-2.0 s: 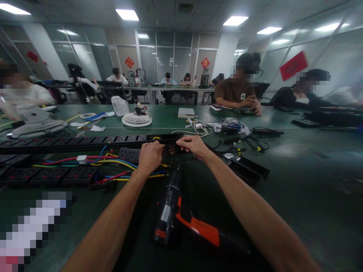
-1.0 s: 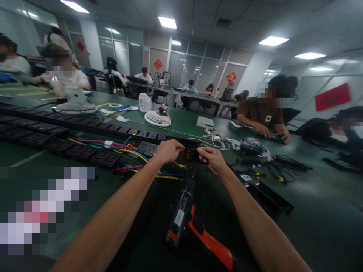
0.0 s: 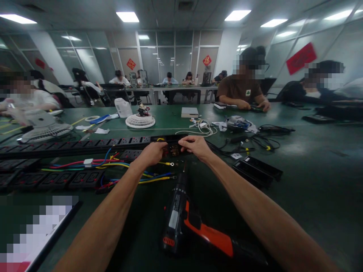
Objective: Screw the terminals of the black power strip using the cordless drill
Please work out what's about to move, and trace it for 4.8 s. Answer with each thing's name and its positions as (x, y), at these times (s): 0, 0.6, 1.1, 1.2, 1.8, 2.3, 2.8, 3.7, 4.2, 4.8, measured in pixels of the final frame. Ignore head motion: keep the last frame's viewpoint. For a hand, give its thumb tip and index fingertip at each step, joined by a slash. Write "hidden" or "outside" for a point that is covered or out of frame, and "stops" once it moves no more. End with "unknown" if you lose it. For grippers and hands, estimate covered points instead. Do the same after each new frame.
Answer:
left hand: (163, 150)/(168, 152) (163, 148)/(168, 152) (163, 148)/(170, 149) (163, 147)/(170, 148) (161, 145)/(169, 142) (159, 147)/(168, 145) (158, 147)/(166, 145) (164, 162)/(166, 151) (170, 164)/(165, 154) (165, 164)/(164, 147)
right hand: (178, 142)/(179, 143) (177, 141)/(178, 142) (178, 142)/(178, 144) (178, 142)/(179, 144) (177, 142)/(178, 143) (177, 144)/(178, 145) (175, 143)/(176, 144) (177, 144)/(177, 144) (181, 147)/(181, 145) (183, 139)/(182, 137)

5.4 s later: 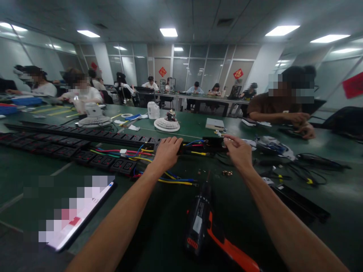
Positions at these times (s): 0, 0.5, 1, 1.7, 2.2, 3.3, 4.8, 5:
short socket module with wires and black end housing: (184, 147) (179, 125) (177, 131) (178, 141) (182, 141) stops
left hand: (178, 153)/(183, 141) (166, 129)/(170, 119) (170, 136)/(173, 127) (179, 144)/(175, 142) (184, 148)/(182, 140) (186, 161)/(182, 147) (194, 155)/(189, 148) (194, 155)/(188, 148)
right hand: (224, 138)/(223, 135) (214, 139)/(216, 131) (211, 156)/(209, 147) (208, 154)/(210, 162) (209, 155)/(209, 163) (210, 162)/(208, 163) (213, 163)/(214, 161) (215, 163)/(214, 161)

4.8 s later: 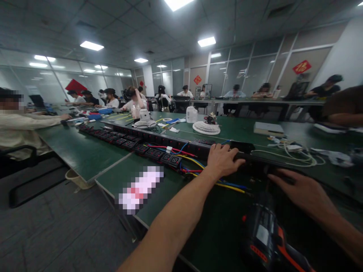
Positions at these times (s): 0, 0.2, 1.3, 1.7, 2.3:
black and orange cordless drill: (275, 238) (275, 238) (275, 238) (275, 249) outside
left hand: (245, 161)/(237, 152) (245, 161)/(237, 152) (242, 161)/(234, 152) (240, 165)/(236, 147) (237, 168)/(238, 152)
right hand: (272, 174)/(273, 173) (276, 175)/(274, 173) (285, 257)/(269, 212) outside/(264, 215) (360, 214)/(331, 186)

